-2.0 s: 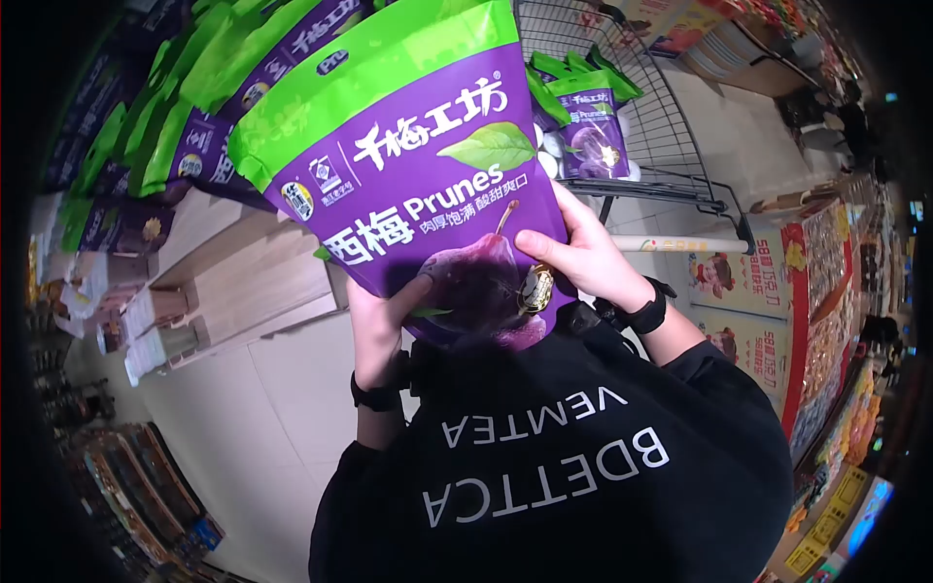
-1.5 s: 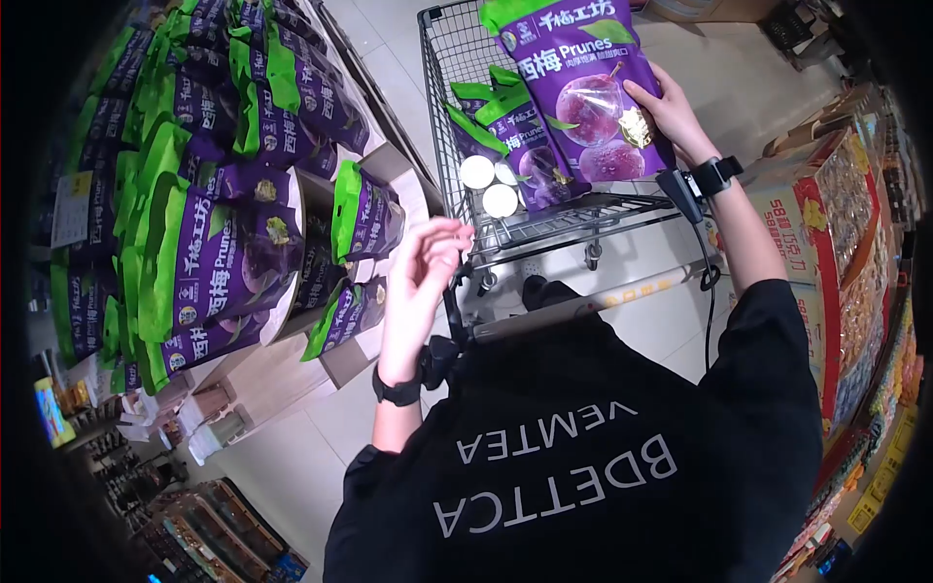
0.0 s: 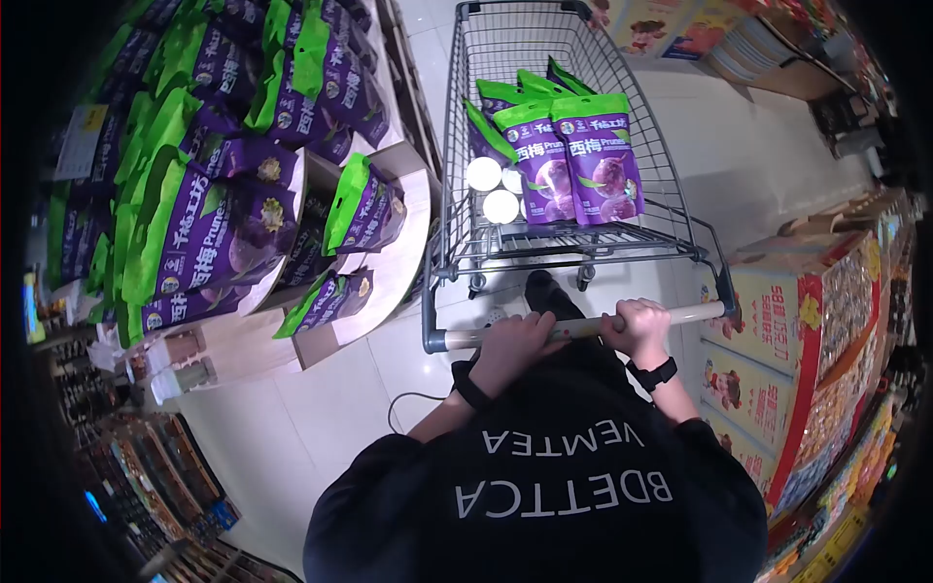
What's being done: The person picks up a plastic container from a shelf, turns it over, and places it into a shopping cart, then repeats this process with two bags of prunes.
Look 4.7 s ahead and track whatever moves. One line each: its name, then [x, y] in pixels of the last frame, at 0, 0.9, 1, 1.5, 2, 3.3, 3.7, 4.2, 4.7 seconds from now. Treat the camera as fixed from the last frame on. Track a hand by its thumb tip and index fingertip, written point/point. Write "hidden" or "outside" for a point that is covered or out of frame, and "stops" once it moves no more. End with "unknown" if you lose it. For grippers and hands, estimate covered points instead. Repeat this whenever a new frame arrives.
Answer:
wire shopping cart: [566, 175] [528, 90] [525, 89] [487, 96] stops
purple and green prune bag: [328, 302] [328, 302] [328, 302] [308, 315] [335, 300] [326, 334] [330, 320] [324, 316] [294, 376]
left hand: [562, 342]/[543, 328] [592, 165]/[559, 163] [583, 165]/[560, 159] [303, 315]/[292, 308] [283, 326]/[284, 324] [339, 411]/[307, 399] [339, 407]/[306, 389] [327, 405]/[291, 389] [296, 449]/[289, 395]
right hand: [606, 315]/[626, 324] [611, 131]/[630, 141] [609, 133]/[628, 142] [450, 191]/[446, 193] [340, 310]/[321, 273] [294, 310]/[301, 317] [300, 289]/[313, 310] [341, 355]/[325, 332] [335, 405]/[271, 389]

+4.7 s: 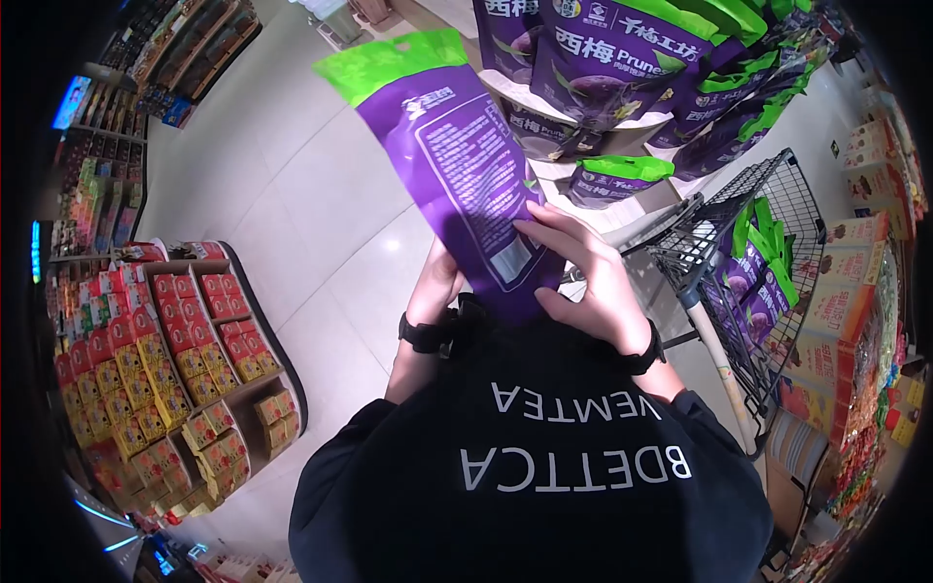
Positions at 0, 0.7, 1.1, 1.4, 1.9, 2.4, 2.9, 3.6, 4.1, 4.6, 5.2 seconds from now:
purple and green prune bag: [459, 175] [528, 169] [536, 155] [546, 153] [551, 149] [564, 145] [642, 188] [740, 336] [769, 388] [857, 389] [775, 271]
left hand: [450, 260]/[465, 195] [441, 224]/[440, 168] [477, 239]/[449, 164] [482, 227]/[458, 154] [493, 218]/[465, 144] [500, 218]/[477, 144] [562, 216]/[572, 149] [673, 396]/[693, 337] [712, 447]/[727, 404] [832, 428]/[853, 404] [762, 263]/[764, 224]
right hand: [539, 296]/[531, 216] [575, 261]/[599, 195] [575, 261]/[609, 194] [579, 257]/[618, 195] [586, 256]/[627, 192] [592, 257]/[642, 192] [634, 289]/[696, 254] [723, 419]/[758, 398] [758, 473]/[782, 449] [840, 412]/[845, 393] [788, 307]/[784, 299]

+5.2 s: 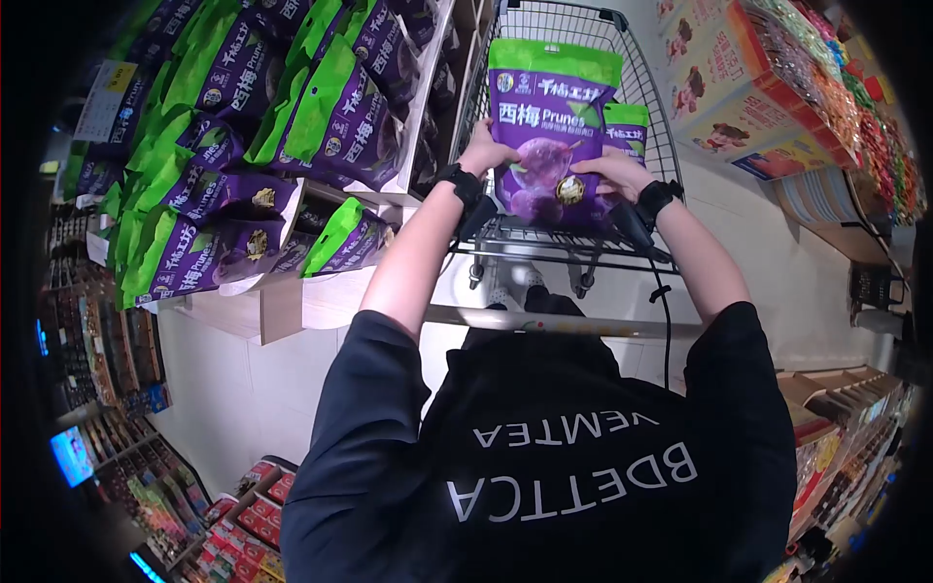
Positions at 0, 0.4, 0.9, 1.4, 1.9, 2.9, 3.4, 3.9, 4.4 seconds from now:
purple and green prune bag: [551, 138] [509, 154] [503, 160] stops
purple and green prune bag: [211, 251] [211, 251] [211, 251] [209, 239] [222, 244] [273, 327] [263, 324] [237, 333] [251, 376]
left hand: [519, 155]/[490, 117] [524, 158]/[521, 151] [416, 238]/[418, 231] [216, 297]/[180, 299] [216, 302]/[190, 300] [280, 386]/[248, 358] [265, 384]/[233, 357] [292, 422]/[233, 391] [251, 435]/[246, 409]
right hand: [575, 170]/[572, 161] [536, 176]/[534, 178] [471, 162]/[466, 164] [235, 265]/[225, 213] [238, 280]/[236, 239] [290, 351]/[284, 313] [285, 362]/[275, 318] [268, 394]/[248, 345] [269, 402]/[242, 342]

